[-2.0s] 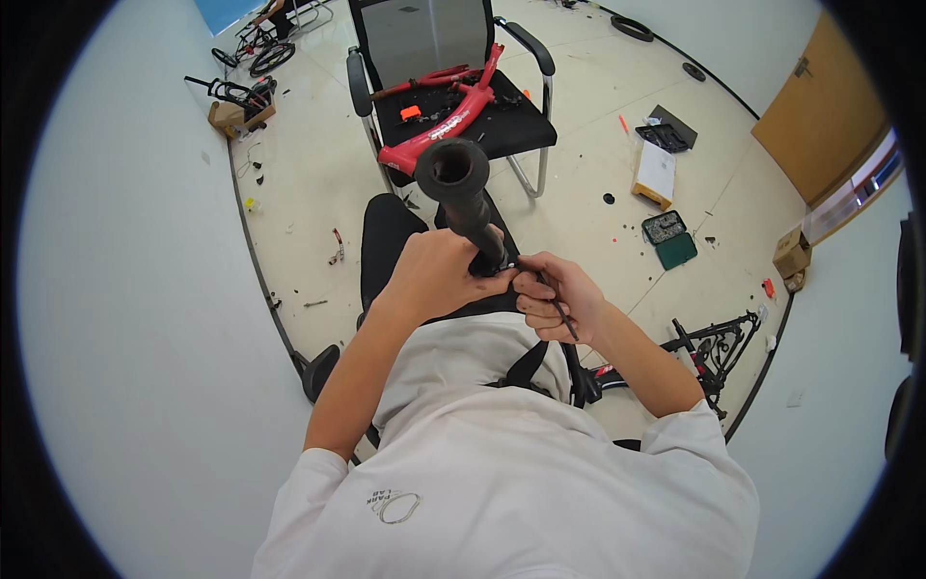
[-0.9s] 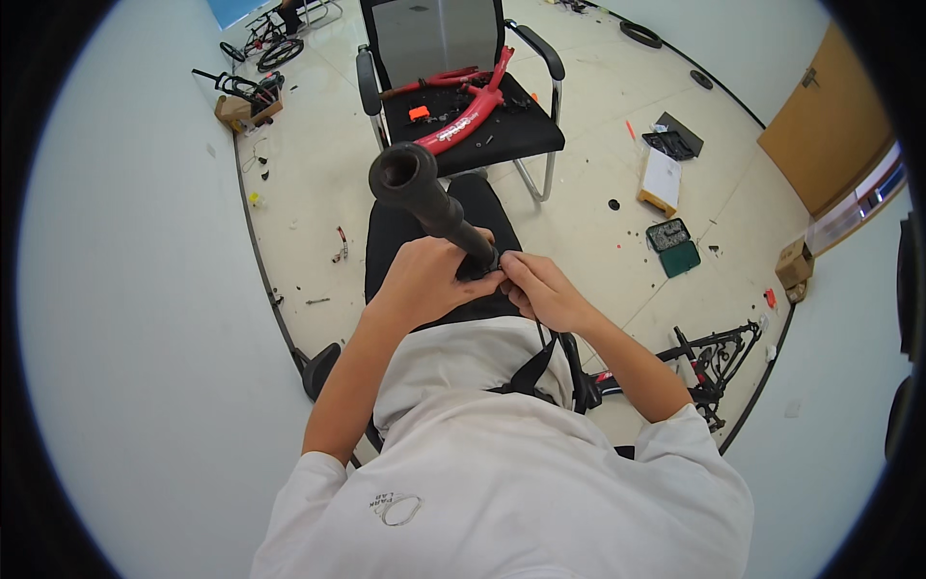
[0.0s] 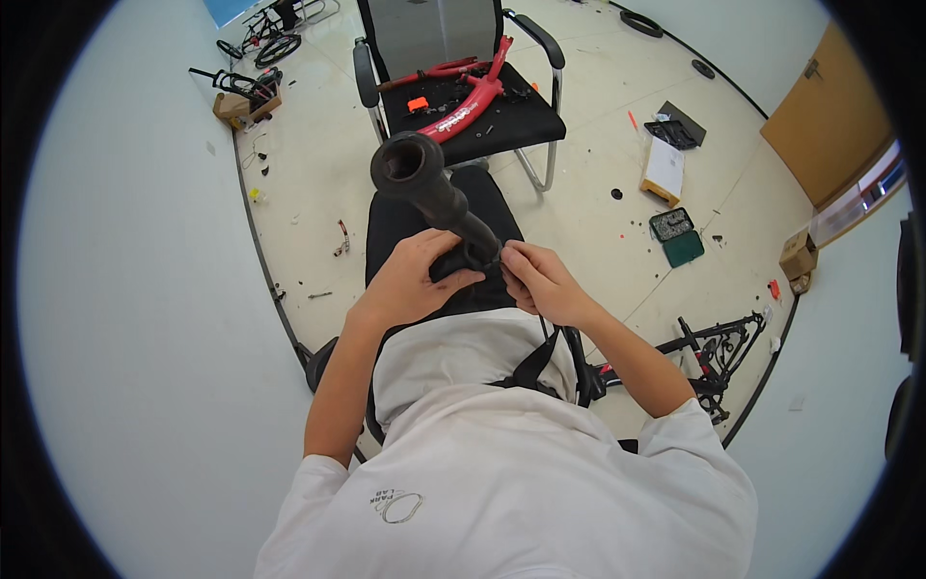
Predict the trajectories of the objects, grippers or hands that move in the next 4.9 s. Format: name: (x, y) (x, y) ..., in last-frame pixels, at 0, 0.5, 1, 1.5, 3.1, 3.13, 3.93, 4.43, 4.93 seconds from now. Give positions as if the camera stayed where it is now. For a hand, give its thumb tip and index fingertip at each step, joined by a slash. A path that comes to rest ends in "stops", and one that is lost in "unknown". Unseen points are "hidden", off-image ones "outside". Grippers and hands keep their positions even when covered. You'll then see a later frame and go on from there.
black bicycle handlebar with stem: (485, 252) (486, 252) (487, 247) (493, 242) (484, 243) (483, 242) (469, 238) (461, 238) (468, 243)
black L-shaped hex key: (537, 308) (535, 308) (535, 306) (541, 305) (523, 215) (521, 213) (528, 268) (505, 279) (503, 247)
left hand: (478, 278)/(474, 245) (474, 278)/(478, 239) (477, 272)/(479, 235) (495, 268)/(495, 218) (492, 267)/(484, 234) (491, 267)/(484, 235) (475, 258)/(467, 229) (468, 260)/(462, 228) (472, 266)/(467, 235)
right hand: (507, 250)/(511, 278) (506, 249)/(504, 278) (507, 245)/(506, 274) (512, 238)/(520, 272) (505, 199)/(529, 197) (501, 191)/(521, 188) (547, 302)/(506, 281) (530, 305)/(503, 313) (524, 246)/(498, 243)

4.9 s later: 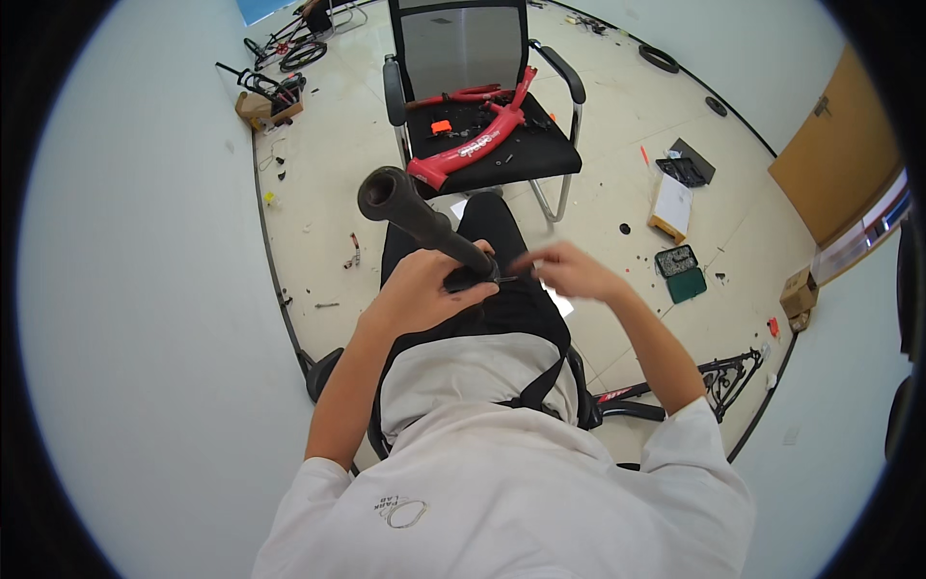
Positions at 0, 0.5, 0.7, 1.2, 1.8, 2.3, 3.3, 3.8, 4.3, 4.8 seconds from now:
black L-shaped hex key: (517, 275) (515, 246) (514, 275) (521, 255) (520, 282) (514, 301) (517, 295) (509, 253) (507, 264) (511, 264)
right hand: (536, 275)/(512, 271) (541, 243)/(501, 215) (528, 275)/(503, 269) (557, 288)/(511, 247) (557, 322)/(504, 296) (536, 347)/(488, 329) (547, 346)/(491, 314) (540, 297)/(490, 262) (534, 280)/(499, 259) (530, 271)/(495, 247)

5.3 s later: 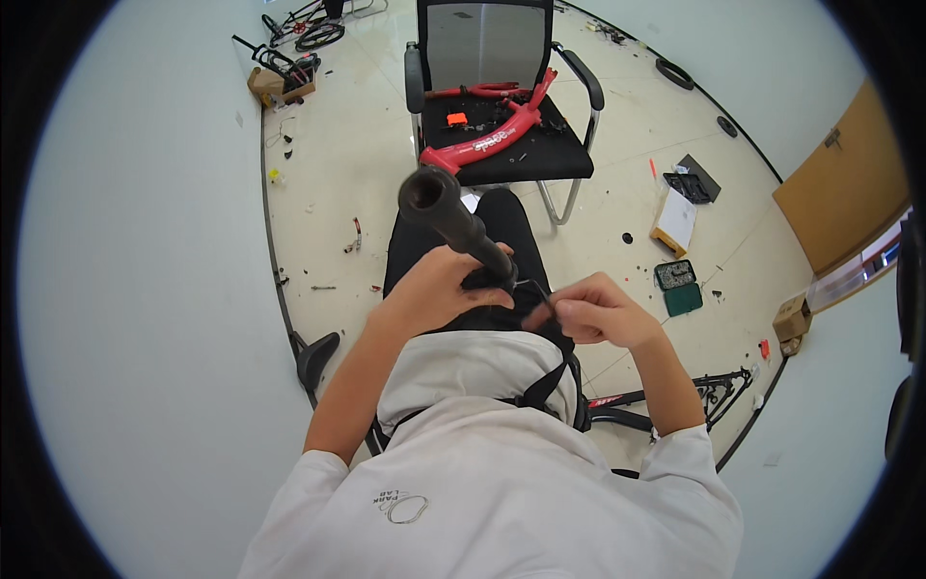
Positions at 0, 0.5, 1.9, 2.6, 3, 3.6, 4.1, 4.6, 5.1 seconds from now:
black bicycle handlebar with stem: (502, 272) (514, 275) (500, 263) (499, 250) (481, 242) (488, 251) (497, 279) (485, 274) (498, 285)
black L-shaped hex key: (546, 295) (537, 280) (524, 266) (545, 267) (522, 279) (519, 268) (522, 261) (511, 247) (512, 299)
left hand: (511, 311)/(510, 271) (508, 303)/(508, 270) (498, 280)/(493, 255) (506, 265)/(487, 251) (486, 263)/(477, 245) (499, 276)/(481, 248) (497, 302)/(486, 275) (492, 280)/(479, 251) (474, 282)/(486, 252)
right hand: (551, 314)/(528, 314) (535, 281)/(519, 272) (521, 255)/(505, 269) (542, 262)/(566, 307) (534, 297)/(543, 296) (512, 268)/(530, 260) (508, 224)/(498, 230) (540, 220)/(529, 267) (498, 229)/(490, 247)

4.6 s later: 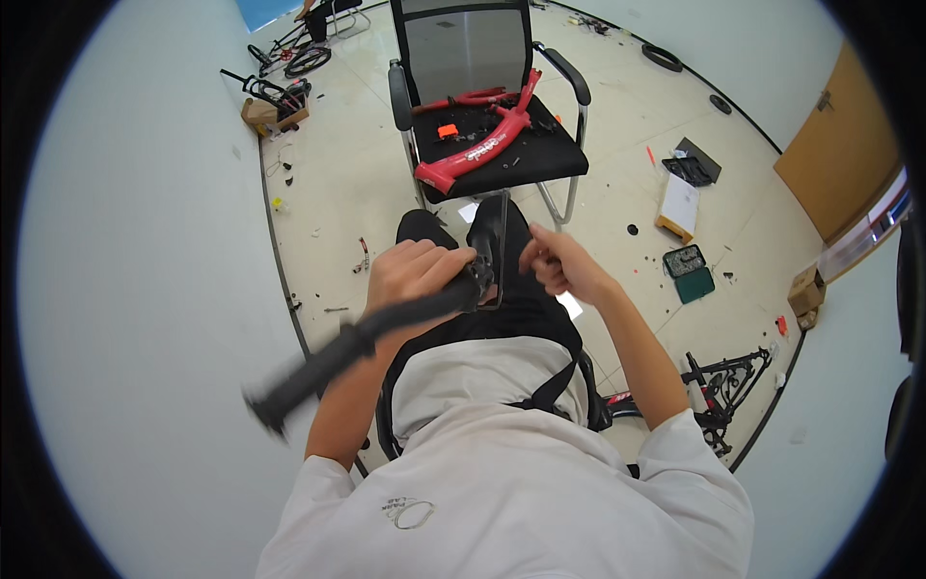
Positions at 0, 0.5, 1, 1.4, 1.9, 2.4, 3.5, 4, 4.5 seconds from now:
black bicycle handlebar with stem: (479, 282) (494, 291) (500, 305) (499, 295) (477, 277) (467, 269) (429, 303) (428, 264) (434, 264)
black L-shaped hex key: (502, 253) (510, 304) (524, 330) (526, 324) (506, 316) (481, 310) (481, 277) (468, 236) (466, 235)
left hand: (487, 287)/(470, 260) (470, 291)/(479, 261) (479, 316)/(473, 289) (483, 303)/(478, 275) (454, 282)/(449, 256) (450, 244)/(459, 240) (417, 252)/(426, 281) (413, 220)/(429, 243) (423, 276)/(435, 241)
right hand: (532, 223)/(527, 270) (489, 237)/(483, 255) (499, 287)/(482, 269) (508, 298)/(491, 273) (498, 270)/(485, 250) (455, 333)/(481, 312) (486, 216)/(489, 248) (499, 303)/(482, 296) (505, 268)/(510, 277)

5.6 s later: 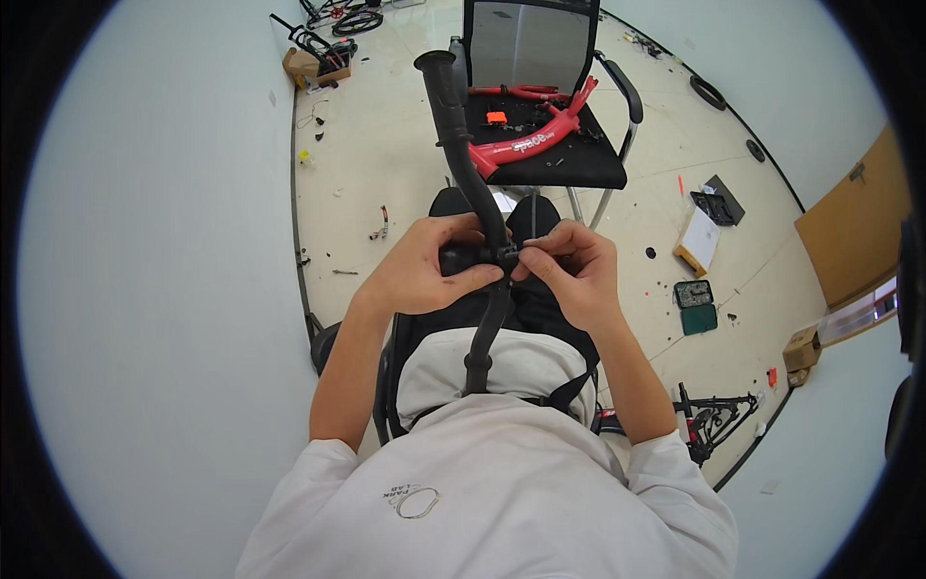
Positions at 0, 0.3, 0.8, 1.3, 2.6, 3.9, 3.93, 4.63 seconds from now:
black L-shaped hex key: (534, 221) (532, 220) (529, 221) (538, 224) (543, 222) (554, 245) (554, 242) (562, 251)
right hand: (525, 255)/(532, 257) (521, 254)/(530, 259) (510, 255)/(525, 259) (526, 266)/(531, 255) (534, 264)/(541, 270) (551, 224)/(543, 257) (555, 225)/(545, 259) (567, 246)/(575, 283)

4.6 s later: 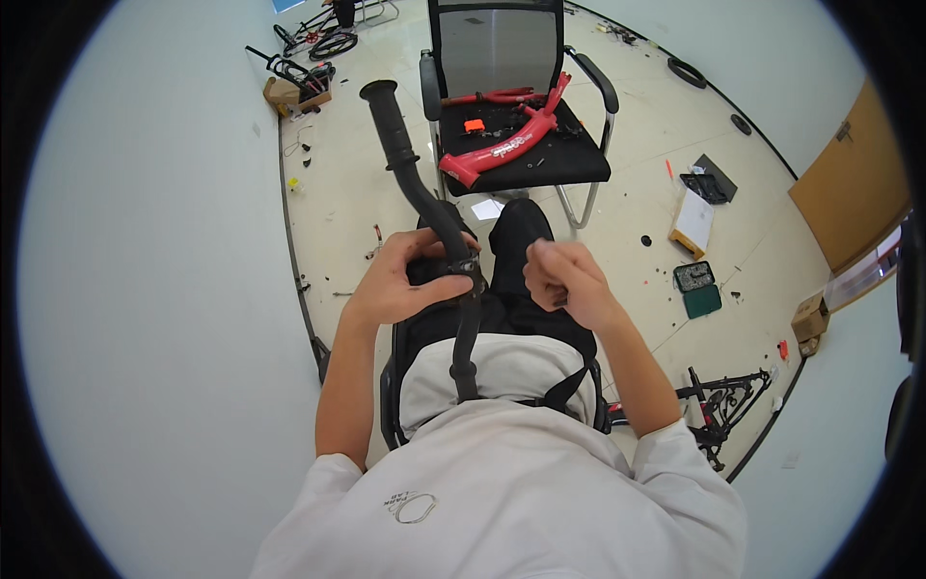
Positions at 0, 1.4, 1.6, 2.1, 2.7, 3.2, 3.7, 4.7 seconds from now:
black bicycle handlebar with stem: (464, 271) (499, 274) stops
black L-shaped hex key: (537, 253) (538, 208) (540, 209) (528, 202) (546, 209) (527, 212) (517, 210) (533, 234)
left hand: (462, 287)/(470, 248) (504, 298)/(494, 265) (500, 297)/(487, 272) (498, 294)/(488, 276) (500, 292)/(491, 272) (497, 292)/(486, 278) (495, 292)/(485, 276) (506, 299)/(492, 277)
right hand: (540, 247)/(554, 283) (541, 190)/(543, 246) (542, 202)/(539, 257) (523, 213)/(525, 261) (545, 203)/(536, 260) (511, 220)/(508, 262) (498, 234)/(493, 243) (532, 206)/(531, 245)

